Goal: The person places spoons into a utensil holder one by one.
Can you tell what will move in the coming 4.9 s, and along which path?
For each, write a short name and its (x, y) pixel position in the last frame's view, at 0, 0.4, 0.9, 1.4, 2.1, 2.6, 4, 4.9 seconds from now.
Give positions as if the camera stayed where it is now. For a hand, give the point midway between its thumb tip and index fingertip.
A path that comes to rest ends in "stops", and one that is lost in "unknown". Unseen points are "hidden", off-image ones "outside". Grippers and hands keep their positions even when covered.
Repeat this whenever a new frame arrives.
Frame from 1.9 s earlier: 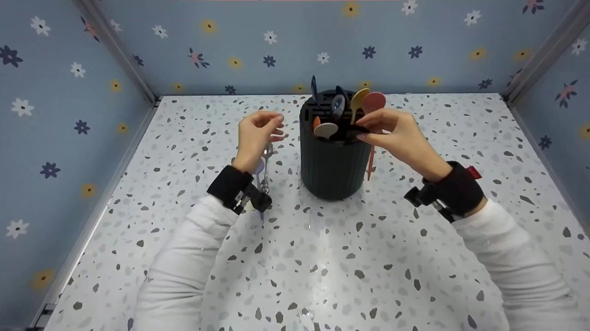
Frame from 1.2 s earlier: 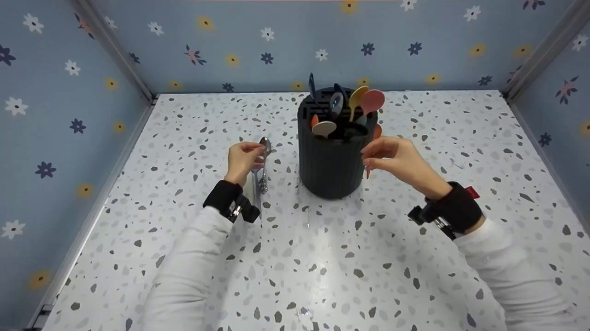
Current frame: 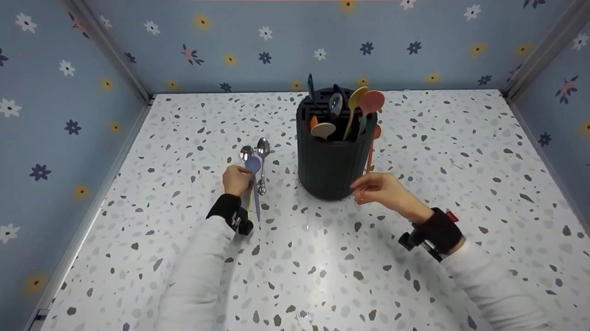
lavender plastic spoon: (256, 188) (257, 187) (259, 188) (270, 188) (294, 196) (305, 201) (314, 189) (326, 148)
left hand: (246, 170) (248, 173) (249, 175) (261, 175) (283, 180) (294, 186) (307, 177) (321, 135)
right hand: (348, 187) (347, 189) (346, 194) (340, 199) (330, 207) (318, 213) (317, 208) (327, 174)

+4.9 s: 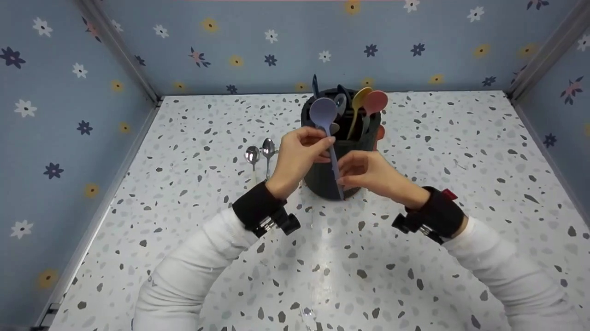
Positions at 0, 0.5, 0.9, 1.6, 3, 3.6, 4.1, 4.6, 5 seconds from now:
lavender plastic spoon: (330, 145) (336, 126) (338, 100) (334, 86) (336, 124) stops
left hand: (325, 135) (329, 111) (332, 88) (329, 73) (287, 120) (266, 142) (255, 152) (251, 160) (250, 164)
right hand: (331, 172) (334, 153) (335, 128) (329, 109) (334, 146) (333, 175) (335, 188) (335, 201) (333, 206)

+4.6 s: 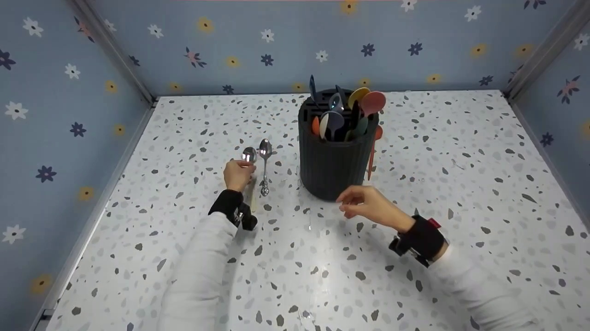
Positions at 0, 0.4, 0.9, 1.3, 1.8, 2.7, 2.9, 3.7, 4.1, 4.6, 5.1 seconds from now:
metal spoon with cream handle: (252, 179) (252, 179) (251, 179) (253, 182) (254, 187) (269, 186) (275, 188) (298, 194) (304, 193) (310, 189) (319, 177)
left hand: (248, 161) (247, 166) (244, 172) (245, 172) (245, 176) (262, 180) (268, 181) (290, 187) (296, 186) (303, 181) (314, 171)
right hand: (333, 202) (331, 207) (331, 208) (332, 210) (332, 213) (328, 217) (327, 216) (310, 218) (309, 217) (314, 213) (322, 204)

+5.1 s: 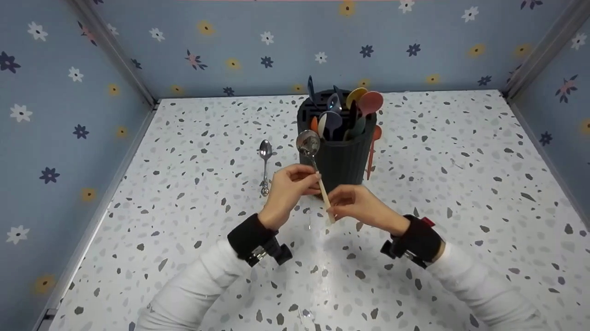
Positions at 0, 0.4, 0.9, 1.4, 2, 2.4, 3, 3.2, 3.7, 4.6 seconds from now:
metal spoon with cream handle: (318, 176) (331, 160) (346, 131) (350, 101) (352, 85) (352, 83) (362, 122) stops
left hand: (313, 170) (325, 155) (340, 126) (343, 97) (345, 83) (346, 80) (330, 85) (316, 92) (289, 115) (290, 154)
right hand: (321, 203) (331, 188) (343, 163) (346, 137) (343, 118) (343, 112) (357, 109) (366, 112) (374, 123) (372, 133)

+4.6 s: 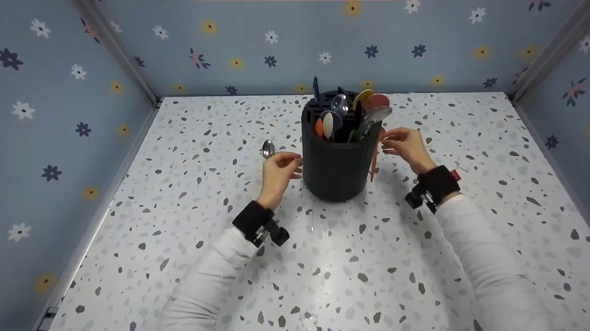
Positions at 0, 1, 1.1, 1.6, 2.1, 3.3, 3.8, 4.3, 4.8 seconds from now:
orange plastic spoon: (375, 155) (375, 155) (378, 152) (378, 155) (385, 156) (374, 190) (374, 197) (376, 194) (382, 174)
left hand: (293, 155) (311, 177) (313, 178) (320, 183) (324, 188) (344, 205) (353, 218) (356, 216) (361, 199)
right hand: (376, 135) (365, 148) (364, 150) (368, 155) (370, 156) (361, 189) (360, 198) (362, 195) (369, 176)

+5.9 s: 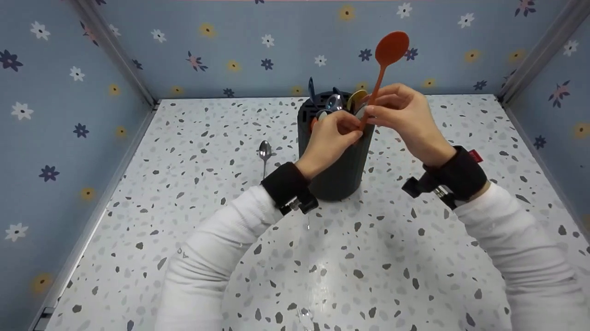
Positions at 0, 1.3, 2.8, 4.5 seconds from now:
orange plastic spoon: (376, 88) (364, 122) stops
left hand: (354, 126) (337, 135) (279, 163) unknown
right hand: (364, 101) (374, 119) (370, 170) (348, 210)

